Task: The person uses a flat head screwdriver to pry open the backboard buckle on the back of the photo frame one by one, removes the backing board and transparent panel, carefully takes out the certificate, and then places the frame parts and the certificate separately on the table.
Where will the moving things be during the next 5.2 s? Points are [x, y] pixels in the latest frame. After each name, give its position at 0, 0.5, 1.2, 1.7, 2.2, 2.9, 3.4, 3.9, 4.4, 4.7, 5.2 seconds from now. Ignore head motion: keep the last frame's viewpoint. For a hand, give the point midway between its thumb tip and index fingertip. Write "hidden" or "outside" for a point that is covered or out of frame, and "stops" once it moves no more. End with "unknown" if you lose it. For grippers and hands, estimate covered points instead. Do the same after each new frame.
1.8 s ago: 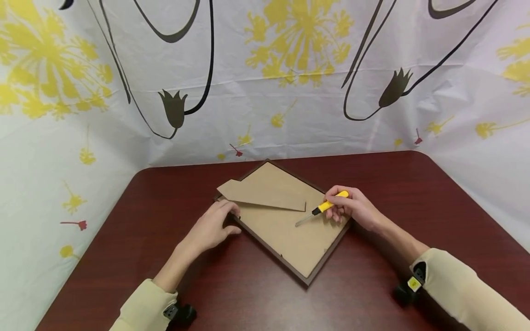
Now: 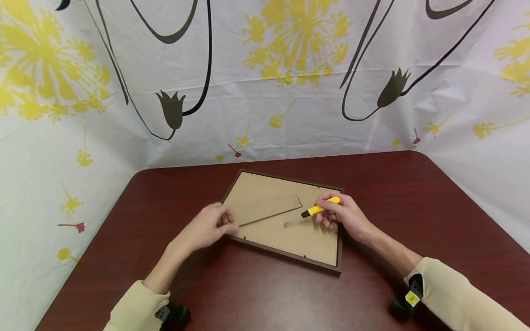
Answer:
yellow-handled screwdriver: [313, 211] [308, 228] [313, 212] [317, 203] [322, 191] [319, 186] [317, 185] [313, 185] [307, 168] [303, 160] [306, 182]
left hand: [240, 228] [237, 218] [239, 241] [251, 232] [258, 229] [249, 223] [240, 223] unknown
right hand: [323, 205] [316, 221] [322, 206] [326, 197] [329, 189] [325, 187] [320, 185] [314, 186] [307, 171] [305, 166] [311, 186]

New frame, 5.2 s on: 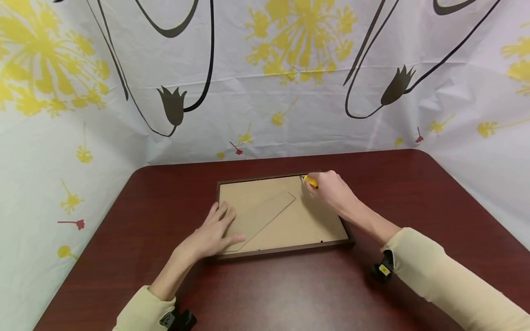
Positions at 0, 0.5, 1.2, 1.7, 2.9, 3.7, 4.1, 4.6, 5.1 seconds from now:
yellow-handled screwdriver: [309, 180] [306, 159] [313, 173] [306, 165] [302, 154] [312, 149] [331, 147] [349, 162] [363, 184]
right hand: [314, 184] [307, 165] [313, 175] [307, 171] [304, 156] [313, 150] [334, 139] [358, 147] [366, 169]

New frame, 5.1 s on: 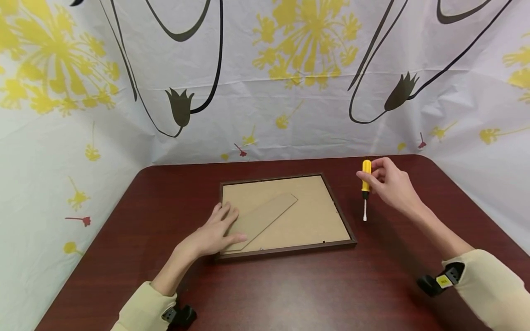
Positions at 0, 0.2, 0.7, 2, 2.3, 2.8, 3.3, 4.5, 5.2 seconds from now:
yellow-handled screwdriver: [366, 187] [369, 197] [377, 226] [386, 254] [400, 254] stops
right hand: [369, 172] [372, 181] [374, 208] [379, 229] [367, 209] [342, 207] [346, 212] [293, 200] [293, 198]

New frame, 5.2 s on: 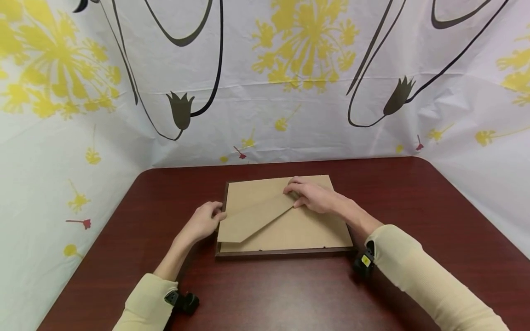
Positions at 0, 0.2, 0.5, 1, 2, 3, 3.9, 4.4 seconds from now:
brown backing board with stand: [284, 213] [285, 209] [288, 202] [298, 211] [299, 212] [300, 210] [314, 199] [337, 189]
right hand: [293, 200] [293, 196] [299, 190] [307, 198] [346, 202] [354, 213] [369, 193] [396, 189]

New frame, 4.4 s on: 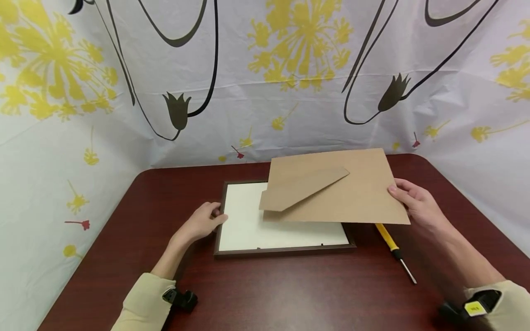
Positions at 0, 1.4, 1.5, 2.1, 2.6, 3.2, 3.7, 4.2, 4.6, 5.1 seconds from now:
brown backing board with stand: [333, 187] [427, 191] [434, 191] [429, 192] [424, 193] stops

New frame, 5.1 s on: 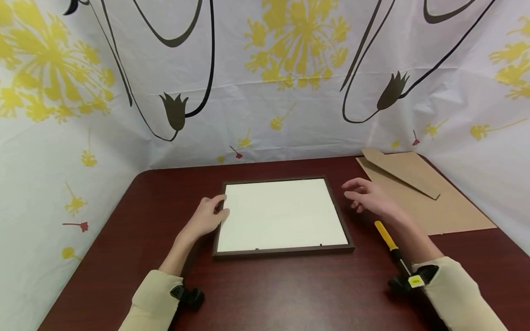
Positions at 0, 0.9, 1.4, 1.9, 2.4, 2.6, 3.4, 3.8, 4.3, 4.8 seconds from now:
cream paper certificate: [280, 214] [280, 214] [281, 214] [281, 212] [285, 206] [289, 200] [287, 196] [283, 200] [277, 208] [272, 209]
left hand: [231, 203] [236, 201] [237, 203] [237, 202] [236, 200] [236, 197] [245, 182] [268, 184] [292, 197] [296, 198]
right hand: [349, 191] [324, 188] [322, 190] [322, 187] [327, 176] [329, 166] [328, 153] [317, 159] [296, 176] [290, 179]

